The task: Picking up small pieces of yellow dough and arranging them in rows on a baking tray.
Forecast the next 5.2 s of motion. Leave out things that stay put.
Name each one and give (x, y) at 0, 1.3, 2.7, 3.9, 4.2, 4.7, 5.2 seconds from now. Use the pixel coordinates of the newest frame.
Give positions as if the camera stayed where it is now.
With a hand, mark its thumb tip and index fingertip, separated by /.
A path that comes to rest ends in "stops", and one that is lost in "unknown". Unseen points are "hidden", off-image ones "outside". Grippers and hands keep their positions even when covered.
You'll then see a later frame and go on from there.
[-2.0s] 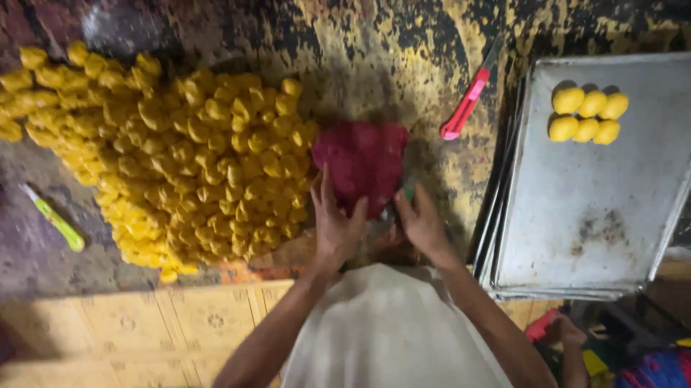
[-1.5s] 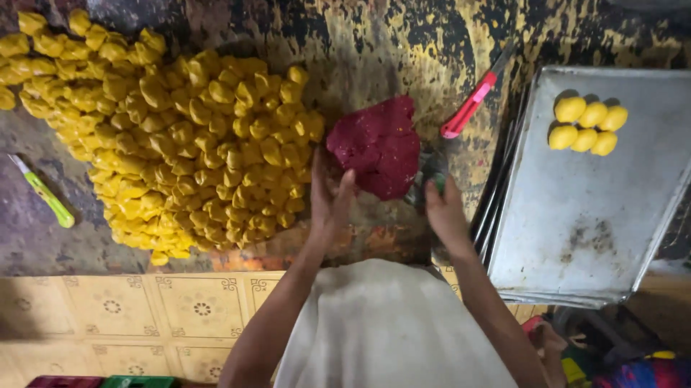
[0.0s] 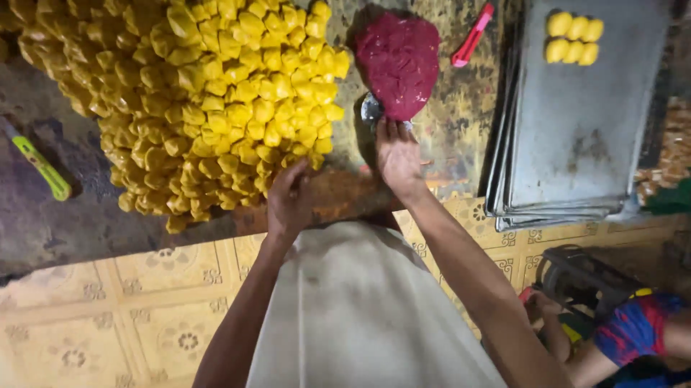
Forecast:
clear plastic wrapper with green mark: (380, 112) (419, 9) stops
small yellow dough piece: hidden hidden (360, 122) (373, 168) (378, 167) (362, 180) (373, 173)
left hand: (306, 178)/(306, 162) (530, 114)/(516, 80) (361, 121)/(358, 118) (379, 173)/(373, 163) (382, 182)/(379, 161) (366, 183)/(359, 168) (380, 171)/(383, 162)
right hand: (383, 138)/(383, 121) (682, 75)/outside (417, 144)/(419, 136) (395, 177)/(397, 171) (378, 168)/(389, 151) (364, 183)/(361, 169) (387, 173)/(380, 163)

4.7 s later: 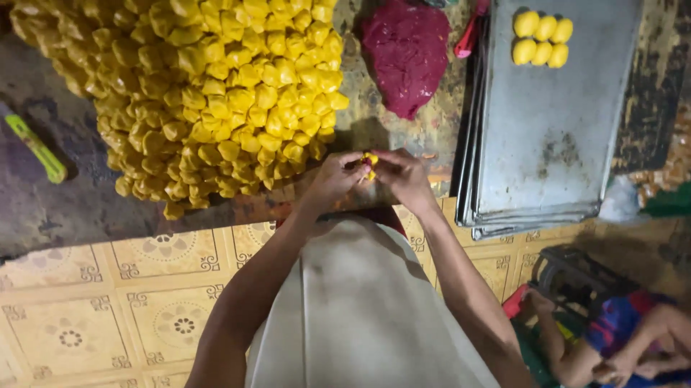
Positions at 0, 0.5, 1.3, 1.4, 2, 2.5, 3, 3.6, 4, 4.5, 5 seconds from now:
small yellow dough piece: (369, 165) (379, 159) (384, 161) (377, 166) (578, 39) (575, 47) stops
small yellow dough piece: hidden hidden hidden hidden hidden hidden (367, 136) (385, 133) (393, 149) (386, 156) (399, 161)
left hand: (374, 169)/(367, 153) (388, 156)/(392, 147) (386, 181)/(389, 151) (383, 160)/(385, 134) (410, 151)/(409, 140) (340, 9)/outside (360, 141)/(354, 123) (391, 139)/(384, 140) (397, 167)/(383, 146) (390, 158)/(387, 149) (397, 164)/(398, 155)
right hand: (373, 168)/(371, 153) (396, 158)/(389, 148) (392, 161)/(388, 153) (394, 161)/(390, 151) (596, 44)/(599, 44) (551, 103)/(539, 95) (411, 115)/(419, 102) (403, 152)/(397, 135) (396, 152)/(398, 144) (391, 163)/(390, 152) (399, 162)/(400, 156)

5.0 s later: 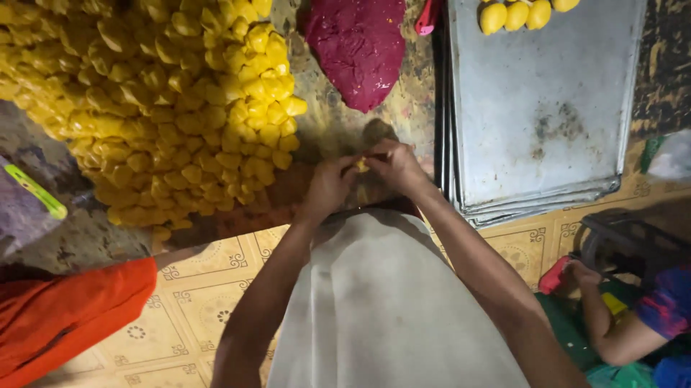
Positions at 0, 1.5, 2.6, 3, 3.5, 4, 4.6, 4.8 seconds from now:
small yellow dough piece: (361, 164) (566, 22) (557, 25) stops
small yellow dough piece: hidden hidden (324, 174) (334, 147) (345, 165) (360, 162) (358, 161) (373, 158)
left hand: (359, 166)/(361, 156) (339, 155)/(343, 148) (331, 176)/(324, 169) (336, 150)/(328, 142) (350, 165)/(347, 151) (359, 158)/(362, 150) (343, 158)/(345, 131) (340, 154)/(344, 138)
right hand: (362, 164)/(363, 157) (559, 51)/(555, 36) (346, 122)/(353, 114) (352, 168)/(343, 151) (346, 167)/(344, 148) (365, 159)/(361, 155) (363, 160)/(365, 154) (374, 161)/(379, 152)

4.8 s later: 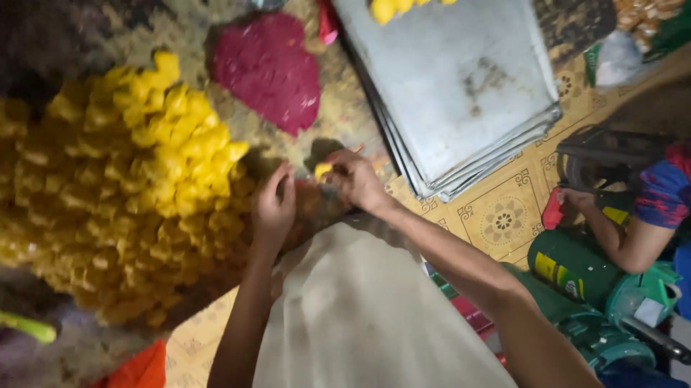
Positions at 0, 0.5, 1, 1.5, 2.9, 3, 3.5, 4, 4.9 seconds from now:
small yellow dough piece: (323, 170) outside outside stops
small yellow dough piece: (166, 63) (166, 63) (168, 55) (286, 206) (305, 171) (309, 168) (311, 175) (313, 182) outside
left hand: (291, 178)/(288, 162) (296, 168)/(292, 158) (167, 62)/(160, 52) (286, 204)/(275, 197) (307, 175)/(297, 161) (312, 173)/(304, 157) (326, 179)/(318, 163) (293, 176)/(286, 156) (267, 193)/(268, 186)
right hand: (325, 173)/(327, 163) outside (358, 133)/(354, 132) (290, 130)/(294, 124) (309, 181)/(301, 173) (313, 169)/(308, 164) (321, 174)/(320, 170) (319, 185)/(319, 176) (461, 34)/(461, 21)

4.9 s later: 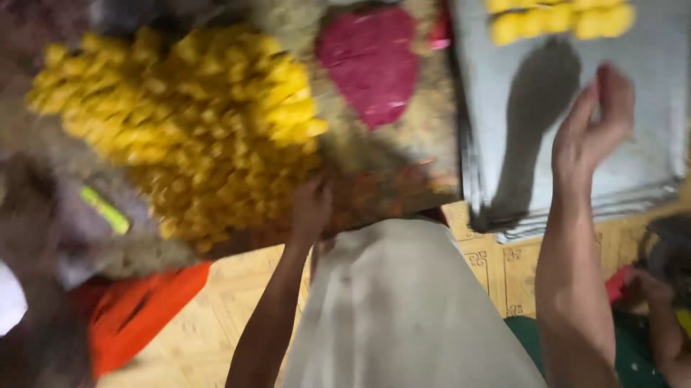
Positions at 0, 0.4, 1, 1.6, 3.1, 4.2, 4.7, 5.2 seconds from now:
small yellow dough piece: (617, 20) (617, 20) (617, 20) (617, 20) hidden (644, 9) (621, 13) (615, 17)
small yellow dough piece: hidden (264, 167) (351, 192) (366, 175) (377, 180) hidden hidden hidden
left hand: (328, 181)/(330, 174) (264, 173)/(256, 169) (353, 192)/(343, 185) (366, 178)/(361, 168) (363, 179)/(362, 155) outside outside (630, 5)/outside
right hand: (586, 87)/(591, 71) (390, 156)/(393, 149) (375, 132)/(379, 132) (373, 181)/(370, 165) (383, 184)/(383, 178) (689, 2)/outside (644, 9)/(661, 9) outside

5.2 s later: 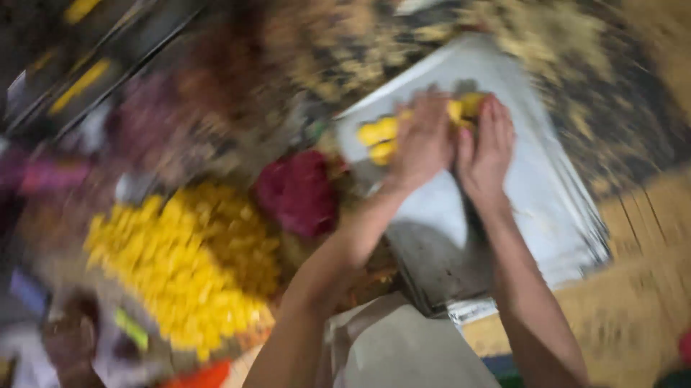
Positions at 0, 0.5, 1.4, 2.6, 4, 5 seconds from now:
small yellow dough piece: (445, 113) (431, 119) stops
small yellow dough piece: hidden hidden (290, 315) (296, 299) (357, 257) (408, 174)
left hand: (448, 135)/(443, 101) (205, 227)/(190, 234) (300, 314)/(301, 310) (313, 288)/(313, 277) (322, 290)/(322, 275) (222, 221)/(223, 209)
right hand: (462, 131)/(480, 106) (437, 239)/(437, 230) (307, 241)/(312, 233) (300, 302)/(295, 294) (355, 259)/(363, 242) (354, 270)/(352, 261)

